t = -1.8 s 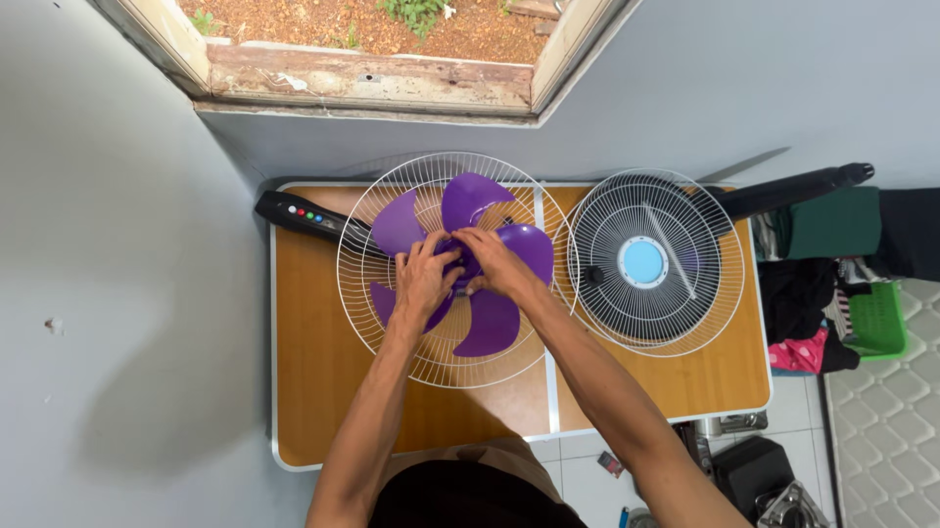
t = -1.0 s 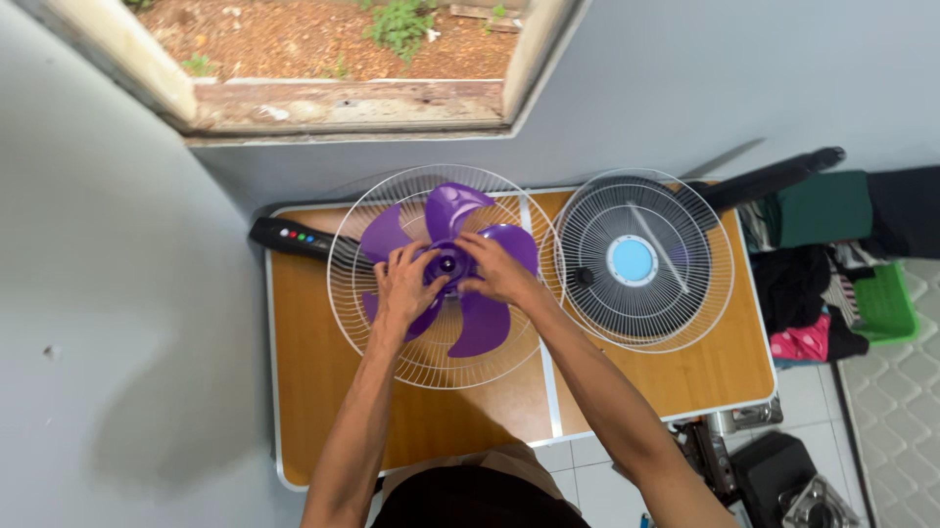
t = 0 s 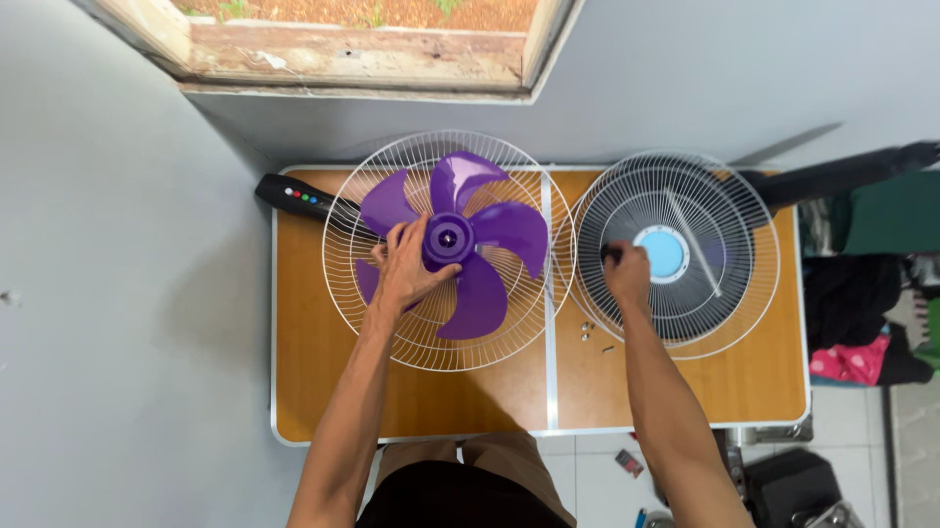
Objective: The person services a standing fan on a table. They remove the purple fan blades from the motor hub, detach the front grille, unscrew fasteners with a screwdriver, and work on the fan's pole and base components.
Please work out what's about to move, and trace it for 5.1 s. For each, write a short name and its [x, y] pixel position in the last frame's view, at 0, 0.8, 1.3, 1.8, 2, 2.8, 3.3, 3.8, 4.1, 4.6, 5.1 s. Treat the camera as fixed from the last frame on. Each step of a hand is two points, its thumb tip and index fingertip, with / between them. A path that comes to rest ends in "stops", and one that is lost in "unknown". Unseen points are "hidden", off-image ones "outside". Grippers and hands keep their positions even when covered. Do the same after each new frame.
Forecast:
purple fan blade: [448, 241] [421, 247] [428, 243] [435, 240] stops
black blade cap nut: [609, 254] [465, 229] stops
left hand: [460, 276]/[423, 216] [436, 281]/[407, 216] [439, 276]/[410, 212] [444, 272]/[417, 211] [446, 272]/[420, 210] [451, 268]/[424, 206] [452, 266]/[427, 210] [452, 268]/[425, 205] [406, 233]/[407, 223] [413, 239]/[416, 209] [395, 220]/[394, 221]
right hand: [604, 249]/[609, 234] [429, 253]/[407, 235] [432, 234]/[411, 220] [429, 254]/[423, 226] [429, 251]/[421, 226] [421, 232]/[443, 220] [435, 235]/[449, 218] [446, 240]/[444, 222] [443, 242]/[455, 228] [446, 241]/[439, 223] [435, 247]/[450, 231]

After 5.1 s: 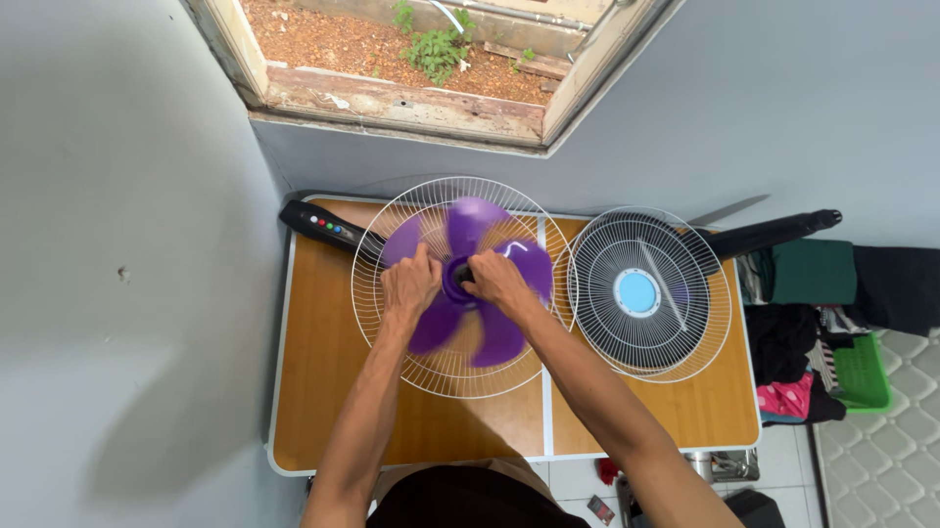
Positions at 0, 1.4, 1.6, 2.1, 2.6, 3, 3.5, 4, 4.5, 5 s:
left hand: [429, 261]/[424, 261] [430, 257]/[430, 238] [419, 278]/[431, 242] [428, 282]/[425, 230] [414, 276]/[405, 257] [429, 268]/[428, 258] [441, 293]/[442, 301] [422, 283]/[413, 260] [438, 209]/[441, 203] [409, 273]/[400, 278]
right hand: [464, 286]/[477, 273] [462, 288]/[474, 275] [464, 288]/[474, 274] [470, 286]/[453, 274] [463, 289]/[474, 274] [460, 292]/[470, 275] [462, 295]/[473, 281] [466, 287]/[476, 273] [463, 293]/[474, 280] [467, 277]/[468, 270]

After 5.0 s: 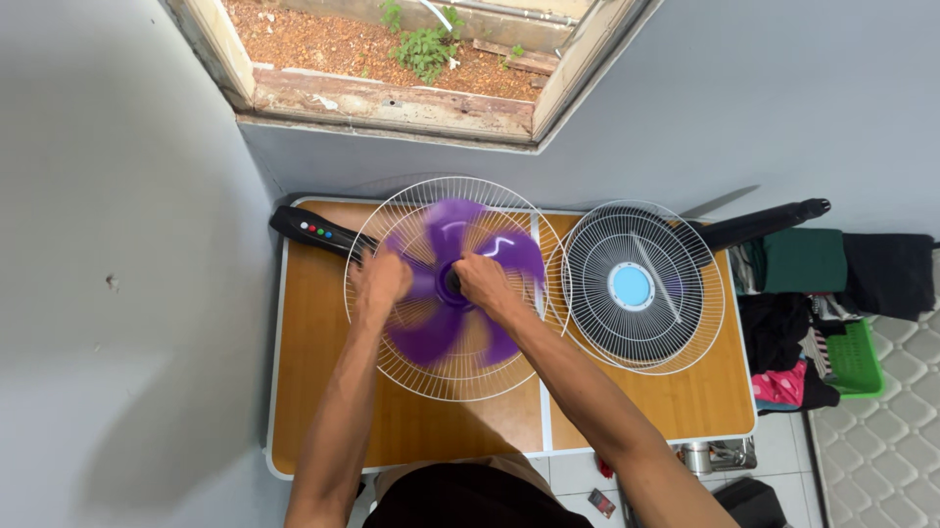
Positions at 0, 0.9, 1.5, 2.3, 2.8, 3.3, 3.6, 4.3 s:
left hand: [404, 276]/[395, 280] [425, 287]/[427, 285] [447, 311]/[444, 322] [435, 285]/[424, 271] [421, 275]/[425, 260] [434, 317]/[430, 273] [403, 246]/[399, 235] [421, 264]/[443, 242]

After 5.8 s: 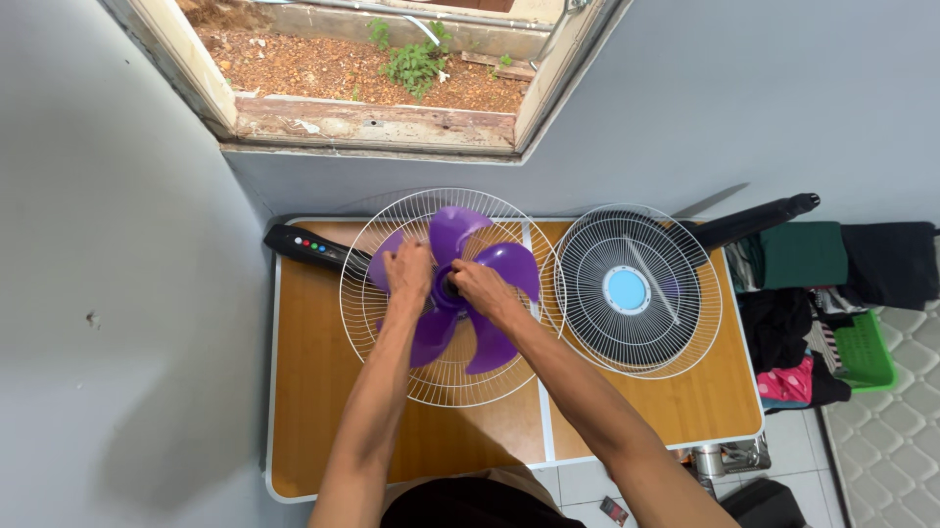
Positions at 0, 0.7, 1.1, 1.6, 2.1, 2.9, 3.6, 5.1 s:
purple fan blade: [452, 287] [459, 279] [463, 274] [460, 263] stops
black blade cap nut: [451, 285] [460, 268] [460, 268] [460, 268] [460, 268] [460, 268] hidden hidden
white front grille with blue badge: [626, 290] [626, 290] [633, 287] [628, 279] [637, 283] [650, 272] [468, 255] [465, 259]
left hand: [424, 254]/[427, 251] [458, 287]/[450, 260] [488, 272]/[477, 245] [628, 287]/[591, 249] [607, 271]/[596, 282] [580, 242]/[588, 260] [376, 260]/[360, 263] [362, 265]/[347, 253]
right hand: [457, 280]/[455, 279] [540, 273]/[538, 266] [571, 275]/[569, 268] [580, 296]/[596, 281] [603, 308]/[605, 295] outside [589, 249]/[585, 249] [586, 269]/[578, 269]

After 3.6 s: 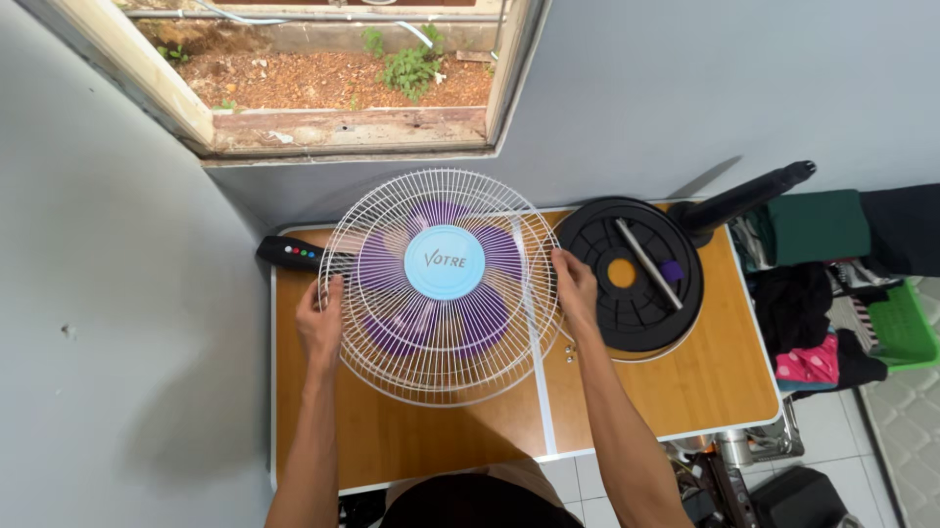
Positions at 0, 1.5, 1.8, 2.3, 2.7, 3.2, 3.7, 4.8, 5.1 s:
white plastic rim ring: [623, 285] [623, 285] [623, 285] [623, 285] [623, 285] [623, 285] [623, 285] [647, 266] [651, 265]
left hand: [337, 277]/[329, 280] [325, 283]/[316, 271] [335, 264]/[310, 263] [341, 259]/[314, 260] [338, 259]/[310, 261] [568, 213]/[574, 208] [573, 208]/[567, 209] [597, 212]/[586, 211] [601, 207]/[591, 204]
right hand: [555, 249]/[556, 250] [556, 270]/[552, 270] [538, 276]/[541, 278] [536, 275]/[542, 274] [540, 272]/[545, 272] [634, 274]/[637, 275] [691, 305]/[698, 305] [713, 312]/[715, 317] [735, 313]/[731, 314]

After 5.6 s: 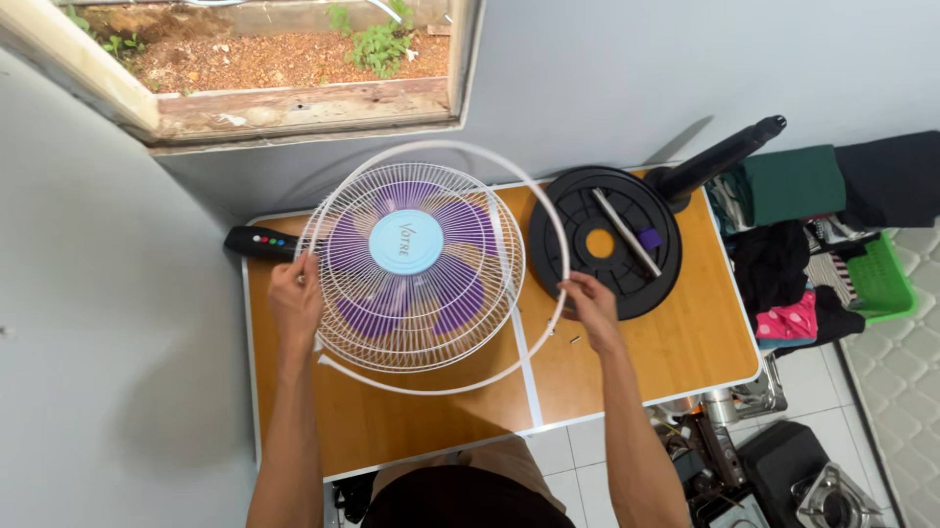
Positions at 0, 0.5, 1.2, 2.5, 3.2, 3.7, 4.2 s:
white plastic rim ring: [436, 268] [416, 257] [414, 260] [405, 264] [407, 265] [410, 264] [416, 268]
left hand: [312, 255]/[308, 247] [298, 242]/[293, 236] [294, 246]/[299, 248] [297, 290]/[303, 290] [292, 275]/[303, 286] [295, 259]/[303, 267] [327, 193]/[328, 204]
right hand: [565, 281]/[564, 273] [534, 237]/[535, 232] [527, 241]/[524, 239] [519, 261]/[520, 253] [521, 236]/[521, 236] [518, 218]/[518, 224] [526, 222]/[525, 228]

